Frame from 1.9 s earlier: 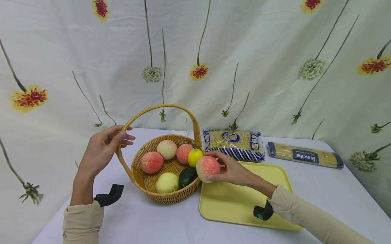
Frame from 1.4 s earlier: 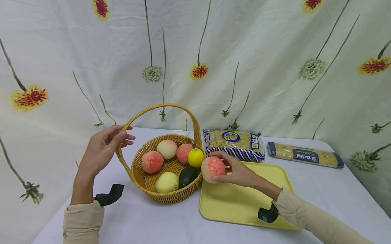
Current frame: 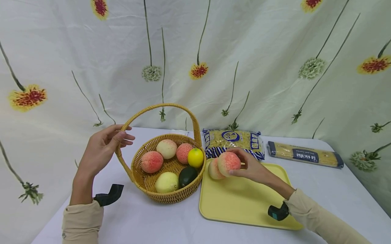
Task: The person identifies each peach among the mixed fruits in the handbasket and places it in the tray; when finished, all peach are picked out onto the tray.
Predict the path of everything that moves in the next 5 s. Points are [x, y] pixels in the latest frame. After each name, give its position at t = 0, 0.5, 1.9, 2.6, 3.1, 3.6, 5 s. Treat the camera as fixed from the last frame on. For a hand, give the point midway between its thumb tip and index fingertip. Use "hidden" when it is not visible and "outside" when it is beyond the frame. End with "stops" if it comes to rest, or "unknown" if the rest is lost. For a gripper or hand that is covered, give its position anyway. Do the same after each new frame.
pink and cream peach: [229, 164] [235, 163] [238, 168] stops
right hand: [219, 161] [225, 160] [229, 165] [229, 167] [229, 167] [229, 167] [224, 156]

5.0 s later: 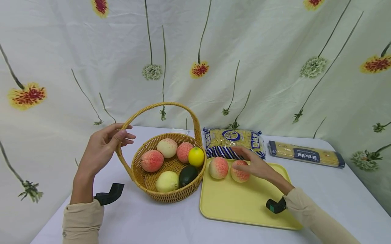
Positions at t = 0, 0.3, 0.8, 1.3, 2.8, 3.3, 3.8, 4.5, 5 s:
right hand: [224, 156] [219, 155] [204, 154] [191, 153] [164, 149] [165, 140] [166, 138] [170, 145] [174, 152]

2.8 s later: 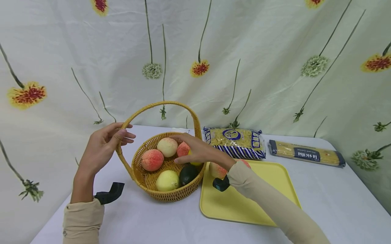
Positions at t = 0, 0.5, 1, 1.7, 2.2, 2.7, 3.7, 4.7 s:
right hand: [165, 148] [165, 139] [167, 138] [170, 144] [174, 151] [175, 151] [172, 147] [174, 145]

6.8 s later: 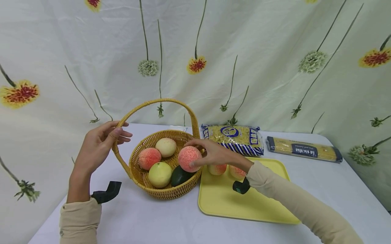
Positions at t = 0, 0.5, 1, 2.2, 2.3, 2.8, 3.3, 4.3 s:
pink peach: [190, 159] [191, 160] [194, 162] [202, 166] [204, 166] [209, 168] [214, 169] [223, 167]
right hand: [180, 155] [181, 156] [185, 158] [193, 162] [195, 161] [200, 163] [205, 165] [214, 163]

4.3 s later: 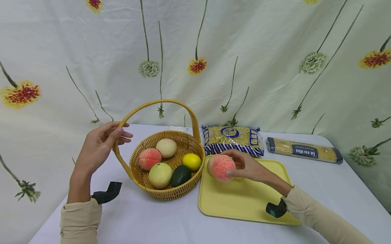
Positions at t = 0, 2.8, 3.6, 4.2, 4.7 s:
pink peach: [223, 168] [243, 164] [247, 162] [253, 161] [256, 161]
right hand: [215, 164] [236, 158] [241, 156] [247, 155] [249, 155]

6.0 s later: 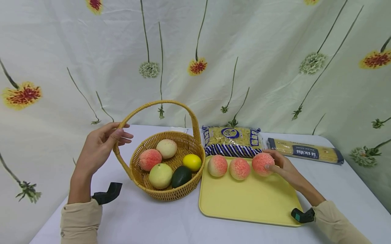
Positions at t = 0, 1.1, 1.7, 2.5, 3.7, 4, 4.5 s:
pink peach: [263, 165] [265, 168] [266, 171] stops
right hand: [255, 158] [257, 162] [257, 164] [257, 165] [245, 148] [233, 149] [213, 149]

